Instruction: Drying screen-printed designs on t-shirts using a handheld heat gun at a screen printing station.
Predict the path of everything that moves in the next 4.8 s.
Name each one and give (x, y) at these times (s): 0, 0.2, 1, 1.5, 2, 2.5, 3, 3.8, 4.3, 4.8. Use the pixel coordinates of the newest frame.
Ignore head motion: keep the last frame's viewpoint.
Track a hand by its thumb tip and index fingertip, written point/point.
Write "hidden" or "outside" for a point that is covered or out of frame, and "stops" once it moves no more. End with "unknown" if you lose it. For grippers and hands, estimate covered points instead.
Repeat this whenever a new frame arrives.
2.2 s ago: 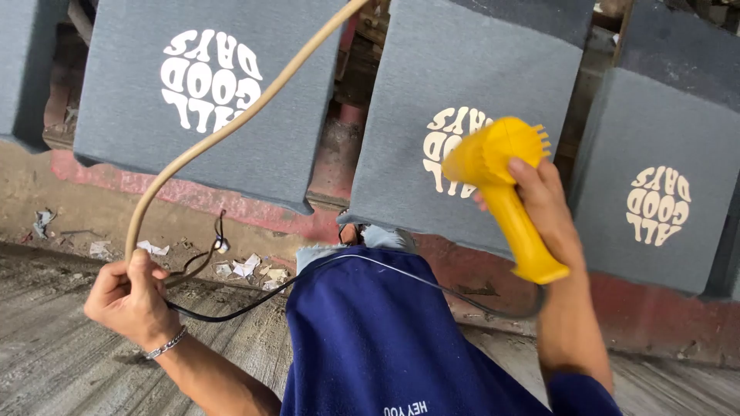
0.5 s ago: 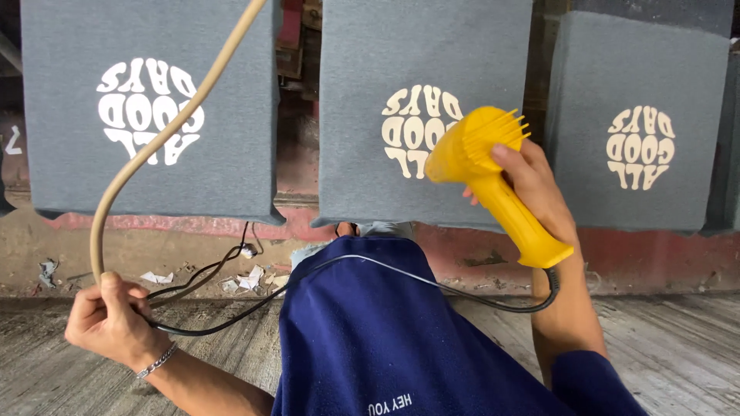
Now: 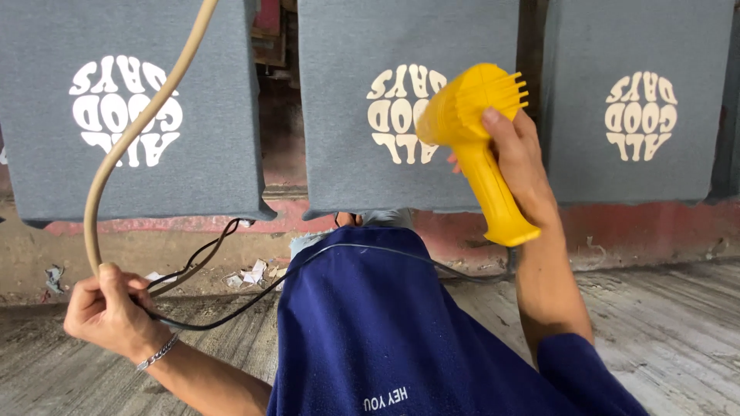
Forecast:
yellow heat gun: (474, 133) (479, 164) (494, 161) (503, 150) (519, 158) (426, 142) (429, 103) (416, 92) (466, 116) (474, 91)
beige power cable: (141, 121) (143, 114) (173, 102) (154, 126) (145, 134) (150, 157) (162, 154) (169, 131) (212, 73) outside
left hand: (105, 261)/(124, 279) (108, 263)/(126, 281) (114, 264)/(135, 281) (120, 269)/(136, 288) (112, 274)/(130, 291) (121, 284)/(137, 305) (110, 299)/(130, 318) (114, 284)/(132, 298) (122, 269)/(143, 281) (101, 257)/(131, 281)
right hand: (485, 111)/(462, 119) (484, 140)/(465, 142) (497, 142)/(478, 155) (519, 133)/(487, 133) (540, 135)/(513, 131) (432, 128)/(411, 150) (429, 81)/(416, 85) (420, 60)/(405, 71) (487, 74)/(444, 87) (492, 57)/(470, 75)

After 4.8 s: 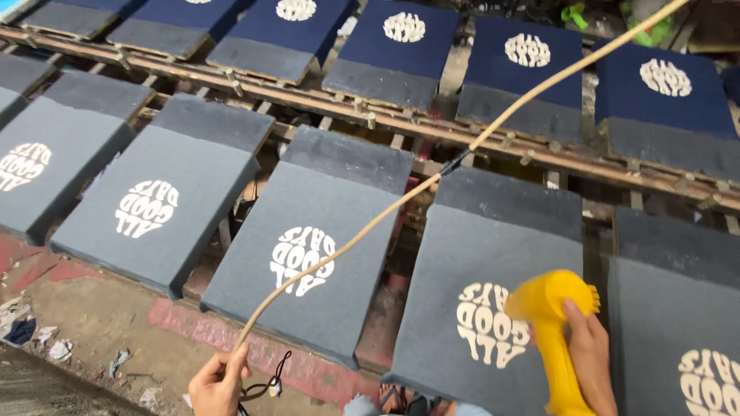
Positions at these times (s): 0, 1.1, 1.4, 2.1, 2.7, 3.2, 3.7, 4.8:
yellow heat gun: (552, 318) (542, 322) (542, 324) (563, 342) (586, 358) (575, 319) (598, 354) (571, 324)
beige power cable: (416, 192) (319, 252) (319, 254) (321, 254) (339, 257) (345, 235) (357, 228) (349, 255)
left hand: (244, 346)/(248, 374) (236, 341)/(239, 370) (238, 345)/(239, 373) (235, 345)/(237, 371) (251, 347)/(251, 372) (261, 327)/(268, 350) (274, 316)/(273, 338) (280, 344)/(284, 367)
right hand: (566, 298)/(548, 306) (548, 305)/(534, 314) (546, 310)/(536, 314) (572, 321)/(550, 328) (595, 335)/(577, 340) (589, 304)/(571, 303) (609, 330)/(584, 335) (583, 311)/(560, 312)

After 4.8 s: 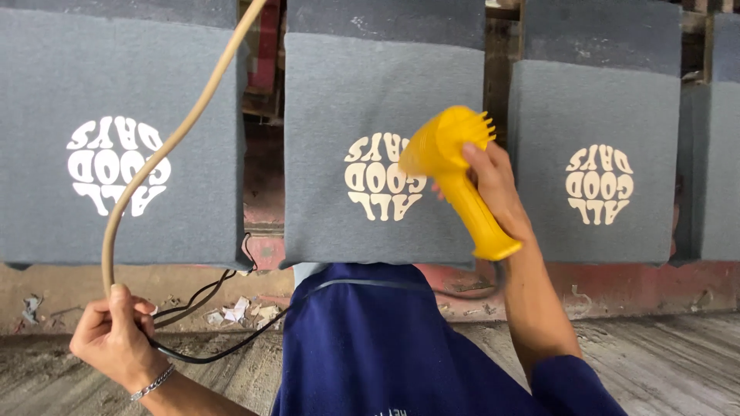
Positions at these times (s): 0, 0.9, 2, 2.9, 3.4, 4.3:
yellow heat gun: (451, 164) (364, 154) (373, 122) (397, 138) (426, 162) (452, 166)
beige power cable: (173, 141) (126, 116) (134, 100) (134, 103) (147, 104) (151, 103)
left hand: (118, 282)/(137, 304) (27, 280)/(52, 299) (21, 248)/(42, 277) (34, 249)/(51, 278) (34, 253)/(54, 279) (39, 246)/(58, 276)
right hand: (462, 147)/(442, 151) (362, 126)/(357, 146) (375, 93)/(375, 109) (406, 116)/(402, 124) (431, 133)/(422, 153) (464, 138)/(452, 153)

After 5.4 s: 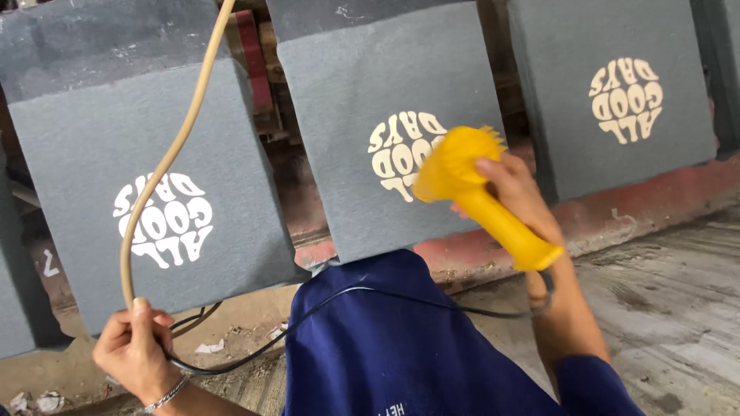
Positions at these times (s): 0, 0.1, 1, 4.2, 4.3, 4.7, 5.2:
yellow heat gun: (471, 183) (444, 160) (428, 121) (275, 219) (259, 222) (104, 271) (106, 281)
beige power cable: (177, 147) (185, 151) (197, 182) hidden outside outside outside
left hand: (140, 296)/(158, 313) (144, 294)/(162, 313) (151, 339)/(169, 354) unknown
right hand: (473, 160)/(457, 175) (446, 139)/(435, 166) (435, 98)/(421, 102) (309, 246)/(282, 201) (299, 245)/(263, 205) (82, 258)/(109, 254) (84, 271)/(121, 263)

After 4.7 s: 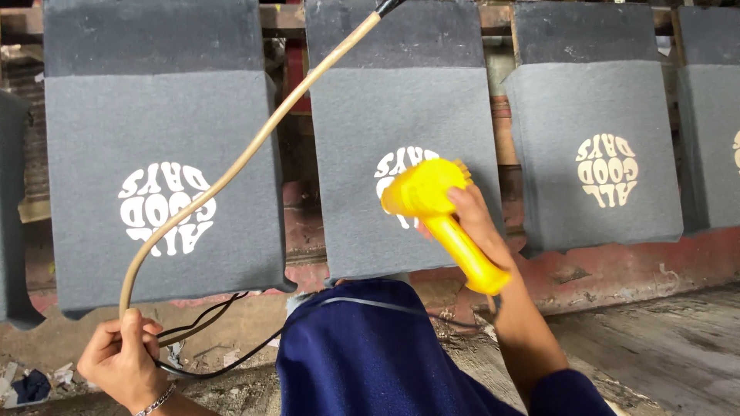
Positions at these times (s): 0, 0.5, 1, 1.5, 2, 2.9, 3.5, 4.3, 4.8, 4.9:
yellow heat gun: (437, 208) (444, 216) (445, 225) (443, 218) (427, 221) (449, 225) (462, 208) (460, 210) (484, 227) (475, 223)
beige power cable: (245, 156) (235, 155) (183, 139) (285, 187) (241, 153) (246, 157) (247, 151) (256, 140) (265, 149) (266, 152)
left hand: (132, 308)/(147, 320) (110, 307)/(109, 305) (104, 284)/(115, 278) (143, 323)/(153, 322) (137, 311)/(156, 324) (124, 303)/(141, 318) (125, 298)/(141, 316) (138, 286)/(151, 304) (143, 292)/(159, 307) (148, 292)/(162, 308)
right hand: (449, 190)/(422, 198) (451, 201)/(444, 205) (452, 204)/(445, 193) (448, 202)/(446, 206) (431, 199)/(431, 202) (445, 200)/(436, 207) (463, 190)/(454, 198) (477, 192)/(454, 198) (499, 203)/(475, 212) (499, 198)/(466, 210)

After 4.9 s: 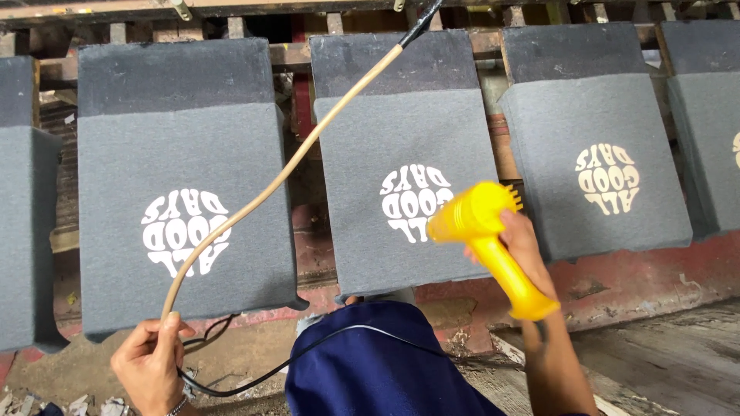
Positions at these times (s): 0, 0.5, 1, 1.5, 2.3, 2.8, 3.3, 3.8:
yellow heat gun: (483, 233) (502, 233) (500, 220) (495, 239) (428, 203) (442, 199) (450, 183) (465, 202)
beige power cable: (282, 176) (268, 179) (264, 184) (244, 188) (270, 215) (278, 209) (274, 215) (284, 218)
left hand: (174, 310)/(186, 326) (171, 316)/(181, 329) (168, 310)/(176, 330) (165, 320)/(174, 337) (174, 347)/(184, 360) (175, 347)/(186, 359) (176, 347)/(185, 363) (193, 377)/(206, 379)
right hand: (504, 208)/(474, 222) (514, 208)/(489, 219) (524, 203)/(494, 212) (503, 218)/(479, 228) (439, 185)/(424, 197) (449, 174)/(434, 192) (465, 165)/(448, 173) (471, 176)/(452, 185)

